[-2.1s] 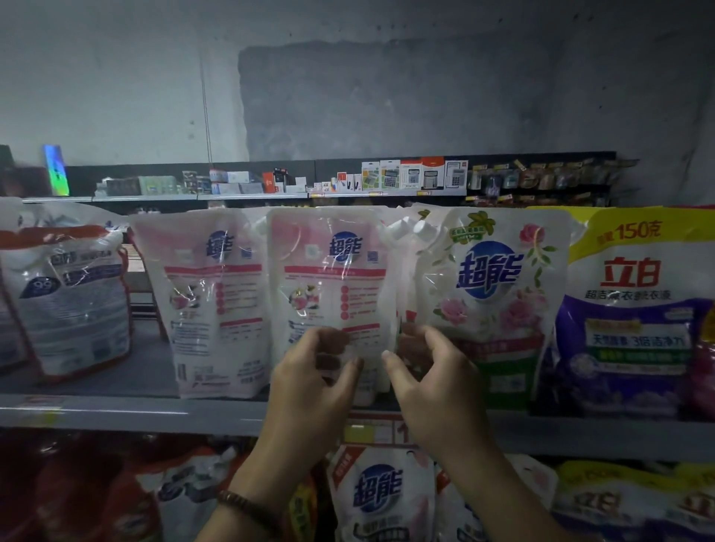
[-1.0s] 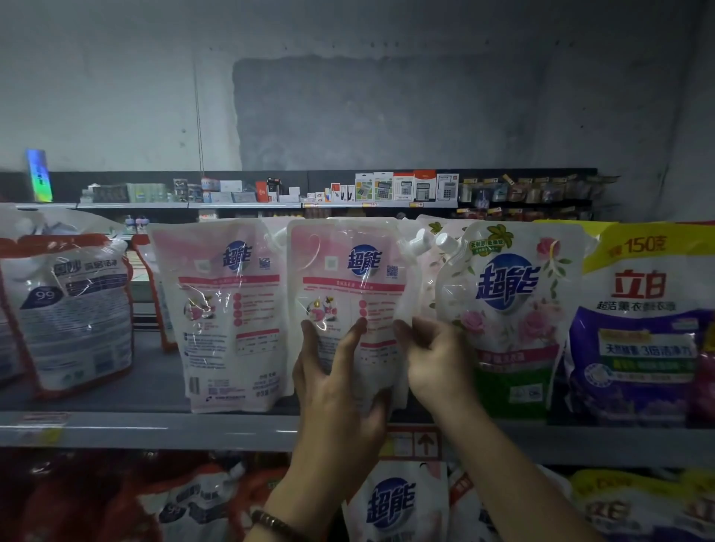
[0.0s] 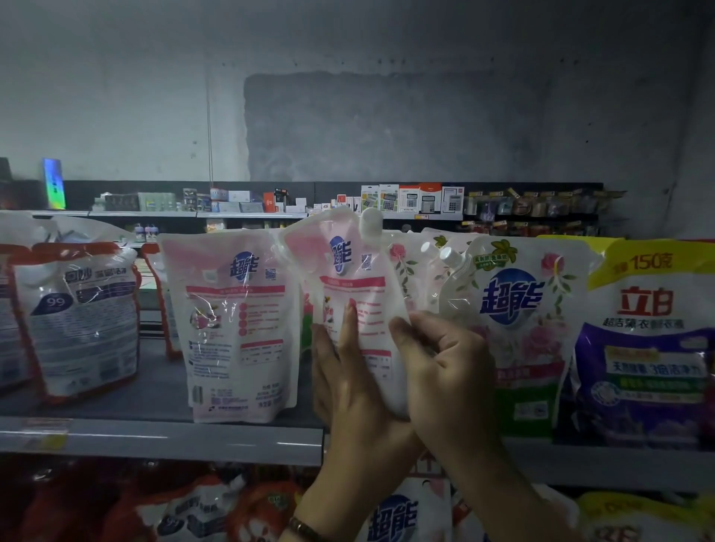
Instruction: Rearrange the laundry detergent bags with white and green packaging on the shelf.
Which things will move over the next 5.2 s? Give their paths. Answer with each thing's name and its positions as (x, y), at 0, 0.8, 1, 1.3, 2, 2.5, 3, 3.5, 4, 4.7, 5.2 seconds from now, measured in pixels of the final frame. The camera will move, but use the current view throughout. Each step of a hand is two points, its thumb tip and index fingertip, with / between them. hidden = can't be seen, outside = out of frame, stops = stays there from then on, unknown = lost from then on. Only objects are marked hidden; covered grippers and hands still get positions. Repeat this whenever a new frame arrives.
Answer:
white and green floral detergent bag: (352, 313) (338, 317) (330, 321) (341, 320) (364, 312) (367, 328) (370, 331) (374, 332) (370, 332) (375, 330) (375, 330)
left hand: (449, 396)/(345, 302) (350, 367)/(333, 325) (328, 353)/(322, 325) (319, 352)/(331, 327) (328, 320)/(345, 334) (330, 328)/(340, 334) (354, 350)/(352, 355) (374, 367)/(361, 369) (318, 377)/(309, 359) (243, 357)/(203, 317) (242, 355)/(195, 305)
right hand: (393, 319)/(387, 315) (322, 357)/(327, 334) (361, 344)/(388, 304) (363, 364)/(381, 326) (382, 347)/(416, 332) (386, 366)/(411, 348) (394, 368)/(415, 361) (401, 376)/(429, 359) (360, 381)/(379, 376) (249, 350)/(286, 307) (229, 334)/(289, 300)

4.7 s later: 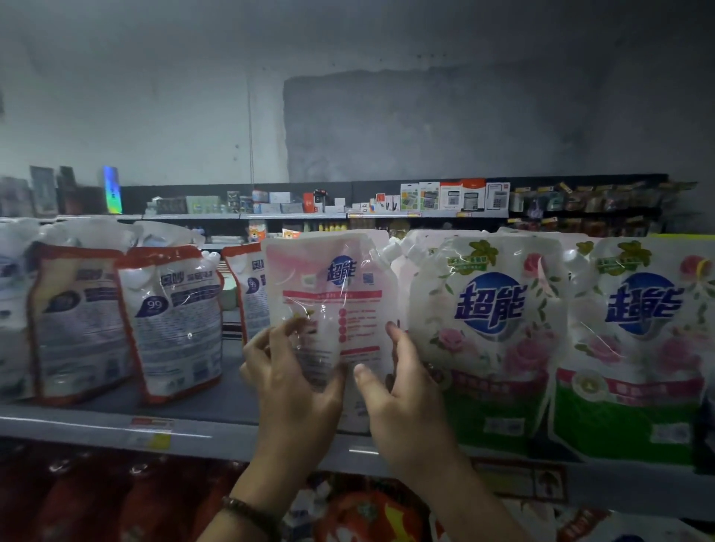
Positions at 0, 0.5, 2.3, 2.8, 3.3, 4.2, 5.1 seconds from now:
white and green floral detergent bag: (333, 326) (330, 326) (280, 294) (266, 297) (290, 307) (318, 311) (323, 325)
left hand: (347, 364)/(310, 323) (343, 362)/(298, 311) unknown
right hand: (361, 359)/(389, 313) (338, 341)/(386, 305) (309, 297)/(311, 307) (244, 324)/(248, 326) (302, 329)/(328, 298) (314, 352)/(364, 308) (321, 359)/(375, 322)

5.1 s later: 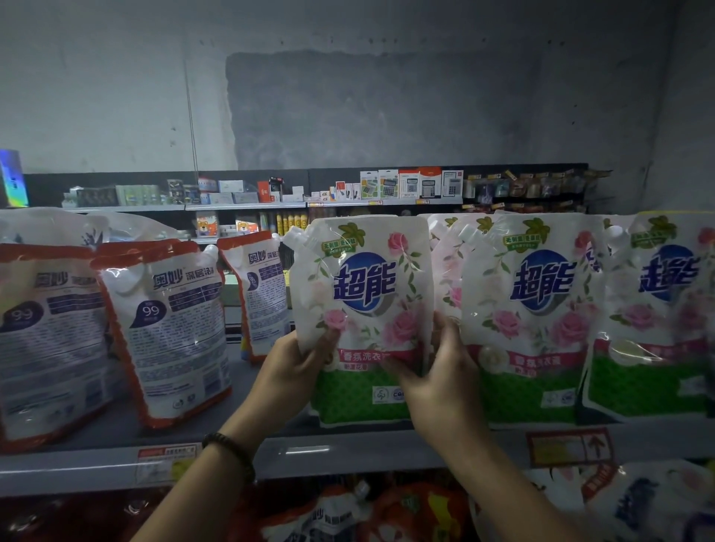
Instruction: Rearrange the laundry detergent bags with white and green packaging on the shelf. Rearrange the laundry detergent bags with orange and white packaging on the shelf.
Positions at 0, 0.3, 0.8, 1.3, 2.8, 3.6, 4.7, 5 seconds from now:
orange and white OMO bag with green label: (322, 520) (322, 520) (322, 520) (322, 520) (322, 520) outside outside outside
left hand: (334, 328)/(342, 340) (348, 389)/(344, 356) (355, 406)/(346, 359) (356, 407)/(344, 357) outside (288, 537)/(273, 524) (304, 509)/(303, 513) (303, 510)/(313, 496)
right hand: (376, 355)/(421, 310) (388, 367)/(434, 314) (393, 378)/(438, 324) (400, 381)/(441, 330) outside outside outside/(335, 516) outside/(327, 520)

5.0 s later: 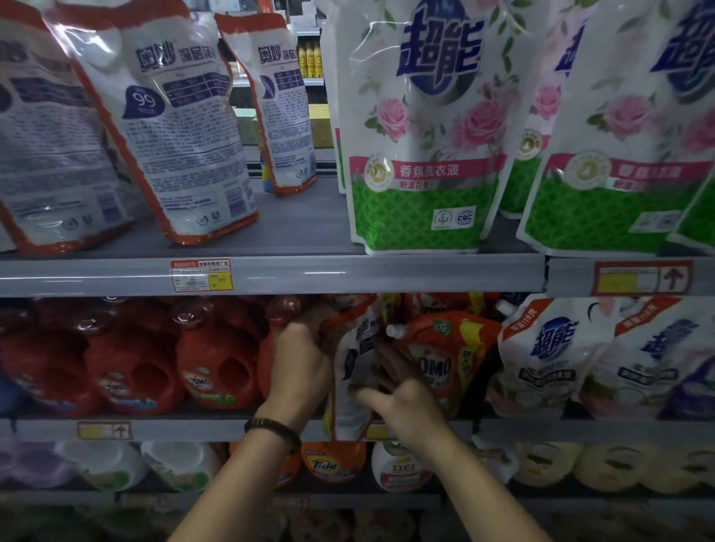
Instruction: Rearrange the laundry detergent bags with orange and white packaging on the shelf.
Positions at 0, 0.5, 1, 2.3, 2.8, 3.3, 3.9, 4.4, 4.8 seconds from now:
orange and white OMO bag with green label: (352, 367) (364, 373) (362, 396) (353, 369) (354, 371) (355, 367) (356, 366) (356, 364) (352, 360)
left hand: (341, 326)/(351, 315) (363, 332)/(355, 360) (361, 342)/(371, 359) (313, 365)/(324, 363) (322, 370)/(324, 364) (329, 363)/(325, 371) (331, 359)/(328, 367) (326, 356)/(326, 374) (317, 353)/(312, 384)
right hand: (347, 387)/(363, 336) (355, 391)/(360, 385) (387, 379)/(371, 379) (391, 345)/(385, 342) (387, 346)/(382, 334) (396, 339)/(405, 334) (400, 334)/(405, 342) (398, 355)/(395, 360) (374, 344)/(365, 347)

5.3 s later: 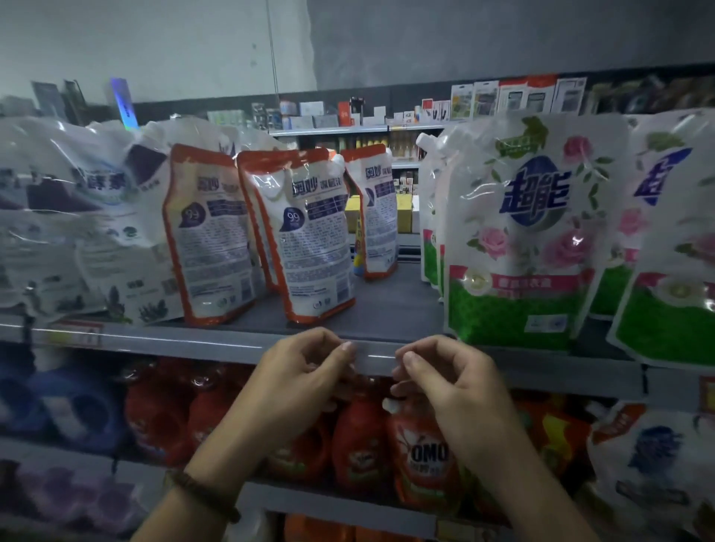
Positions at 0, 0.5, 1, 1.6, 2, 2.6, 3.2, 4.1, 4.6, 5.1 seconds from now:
orange and white OMO bag with blue label: (306, 235) (306, 235) (307, 237) (319, 244) (333, 247) (358, 247) (368, 248) (373, 251) stops
left hand: (352, 341)/(355, 363) (273, 271)/(267, 242) (278, 243)/(298, 238) (304, 258)/(322, 249) (331, 255)/(326, 243) (332, 271)/(322, 239) (349, 299)/(350, 259) (354, 304)/(355, 263) (341, 308)/(354, 270) (301, 156)/(315, 141)
right hand: (409, 353)/(400, 363) (325, 281)/(331, 275) (279, 261)/(325, 228) (279, 271)/(339, 228) (321, 279)/(333, 242) (363, 282)/(359, 260) (388, 271)/(380, 251) (396, 273)/(384, 256) (403, 245)/(406, 254) (402, 85)/(410, 109)

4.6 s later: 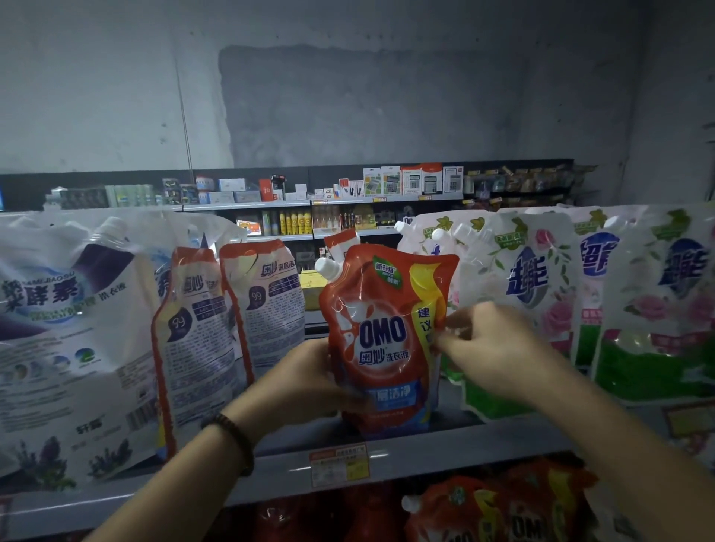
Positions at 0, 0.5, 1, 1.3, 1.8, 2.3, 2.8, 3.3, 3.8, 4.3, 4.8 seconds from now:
orange and white OMO bag: (342, 244) (342, 244) (346, 245) (352, 245) (357, 246) (355, 248) (370, 248) (381, 248) stops
left hand: (369, 406)/(372, 361) (301, 249)/(312, 234) (322, 248)/(350, 236) (341, 252)/(349, 245) (368, 237)/(368, 235) (381, 226)/(375, 232) (336, 253)/(347, 252) (352, 244)/(348, 251) (344, 245)/(341, 254) (348, 248)/(349, 258) (332, 228)/(326, 237)
right hand: (428, 331)/(431, 340) (409, 190)/(417, 209) (377, 205)/(387, 218) (379, 205)/(389, 219) (374, 231)/(385, 229) (377, 242)/(383, 236) (397, 246)/(399, 244) (398, 246)/(395, 233) (404, 239)/(396, 229) (412, 242)/(401, 237) (397, 209)/(400, 216)

